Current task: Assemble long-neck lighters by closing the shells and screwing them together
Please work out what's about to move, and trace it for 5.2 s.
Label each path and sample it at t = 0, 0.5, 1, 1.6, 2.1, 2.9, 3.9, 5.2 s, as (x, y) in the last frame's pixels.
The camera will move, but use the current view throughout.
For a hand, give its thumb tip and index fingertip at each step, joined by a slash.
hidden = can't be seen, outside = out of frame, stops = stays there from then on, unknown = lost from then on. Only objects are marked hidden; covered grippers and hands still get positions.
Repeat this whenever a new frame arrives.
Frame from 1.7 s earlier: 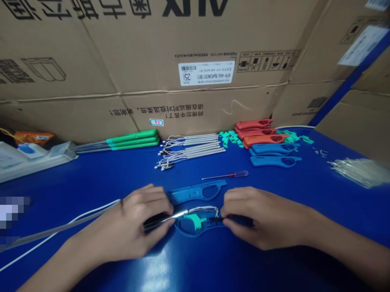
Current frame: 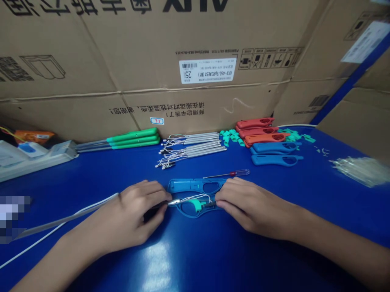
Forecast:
metal neck tube with white wires and black igniter: (173, 202) (187, 200) (191, 205) (187, 207) (186, 205) (186, 203) (192, 207) (191, 206)
blue shell half with green trigger: (204, 207) (204, 207) (203, 213) stops
left hand: (165, 205)/(175, 203) (184, 217)/(189, 199) (189, 222)/(191, 208) (191, 218)/(194, 203) (180, 208)/(189, 207) (181, 206)/(189, 196) (194, 218)/(197, 213) (191, 217)/(195, 210)
right hand: (221, 204)/(218, 210) (217, 207)/(216, 212) (218, 211)/(213, 215) (220, 213)/(211, 215) (221, 209)/(209, 210) (220, 209)/(210, 211) (223, 218)/(211, 225) (212, 218)/(211, 220)

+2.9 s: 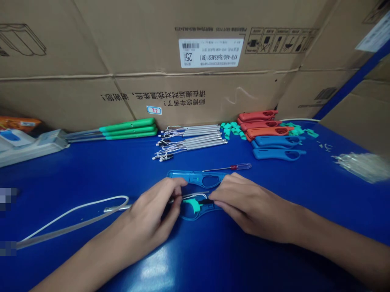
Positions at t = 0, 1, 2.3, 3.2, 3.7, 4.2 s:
metal neck tube with white wires and black igniter: (185, 196) (191, 201) (190, 199) stops
left hand: (179, 200)/(188, 189) (193, 212)/(195, 207) stops
right hand: (220, 203)/(209, 205) (222, 212)/(210, 219) (212, 212)/(210, 214) (213, 213)/(209, 216) (214, 208)/(207, 210) (210, 213)/(206, 215)

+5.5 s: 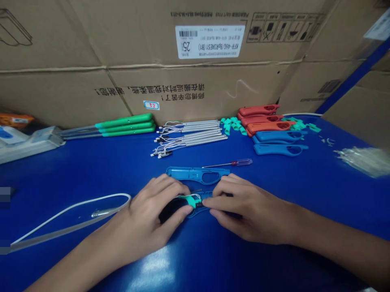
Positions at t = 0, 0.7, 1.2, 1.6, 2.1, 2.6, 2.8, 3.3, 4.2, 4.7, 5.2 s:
metal neck tube with white wires and black igniter: (193, 195) (193, 195) (193, 194) (193, 195) (193, 194) (194, 194) (194, 193) (195, 193) (191, 193) (193, 194) (184, 198)
right hand: (216, 211)/(204, 212) (216, 214)/(212, 215) (214, 210)/(209, 211) (213, 209)/(208, 209) (215, 210)/(206, 207) (216, 212)/(203, 206) (216, 212)/(201, 205) (216, 210)/(202, 205) (216, 209)/(209, 211) (217, 211)/(203, 211) (217, 214)/(206, 212)

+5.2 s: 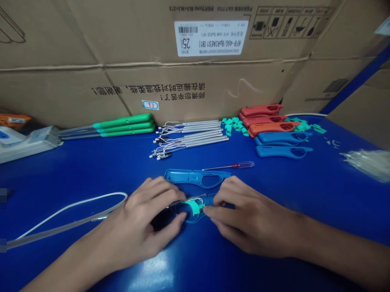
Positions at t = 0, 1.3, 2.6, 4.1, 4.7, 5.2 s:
metal neck tube with white wires and black igniter: (183, 202) (191, 206) (190, 207) (187, 209) (186, 209) (109, 228)
blue shell half with green trigger: (200, 209) (205, 215) (203, 215) (203, 216) (203, 215) (204, 219)
left hand: (181, 212)/(188, 203) (182, 212)/(194, 212) (184, 216)/(194, 213) (194, 221)/(196, 213) (195, 220)/(198, 213) (196, 225)/(201, 213)
right hand: (217, 220)/(206, 217) (213, 220)/(200, 208) (210, 220)/(201, 214) (209, 224)/(201, 215) (208, 223)/(200, 215) (210, 210)/(208, 216)

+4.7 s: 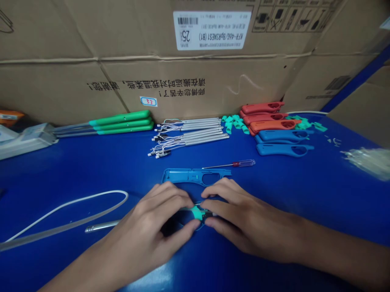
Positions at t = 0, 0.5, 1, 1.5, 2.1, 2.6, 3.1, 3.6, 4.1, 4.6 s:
metal neck tube with white wires and black igniter: (186, 208) (106, 228) (107, 231) (107, 231) (104, 233) (171, 207) (176, 201) (176, 201) (176, 204) (172, 205)
blue shell half with green trigger: (203, 215) (204, 218) (205, 217) (207, 218) (206, 219) (206, 211) (210, 208) (210, 208) (212, 212) (210, 197)
left hand: (195, 220)/(198, 213) (196, 225)/(201, 213) (198, 225)/(202, 214) (197, 225)/(198, 218) (197, 224)/(197, 217) (181, 216)/(182, 207) (170, 203)/(176, 205) (169, 199)/(175, 202) (169, 206)/(180, 203) (170, 206)/(177, 204)
right hand: (209, 222)/(200, 215) (210, 209)/(208, 216) (212, 207)/(206, 211) (215, 207)/(208, 214) (211, 230)/(199, 217) (213, 218)/(203, 211) (214, 219)/(206, 207) (214, 219)/(204, 204) (220, 205)/(211, 192) (230, 180)/(216, 178)

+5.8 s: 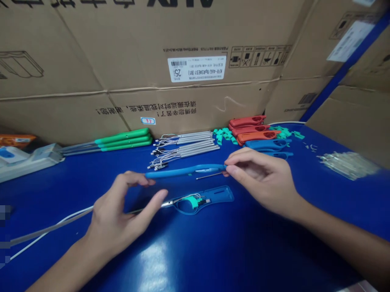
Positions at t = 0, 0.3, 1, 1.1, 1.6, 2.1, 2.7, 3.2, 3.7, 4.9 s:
blue shell cover half: (186, 170) (187, 169) (212, 194) (212, 188) (209, 179) (207, 199) (202, 184) (189, 173) stops
left hand: (157, 191)/(147, 183) (153, 185)/(151, 181) (193, 236)/(195, 241) (196, 242)/(202, 240) (161, 201)/(161, 184) (166, 206)/(175, 200) (165, 197)/(170, 193) (162, 188)/(162, 186) unknown
right hand: (231, 167)/(230, 168) (229, 163)/(230, 155) (199, 227)/(197, 199) (200, 229)/(196, 201) (226, 190)/(218, 177) (226, 205)/(214, 198) (219, 188)/(211, 172) (227, 170)/(217, 160) (294, 141)/(287, 140) (334, 162)/(329, 157)

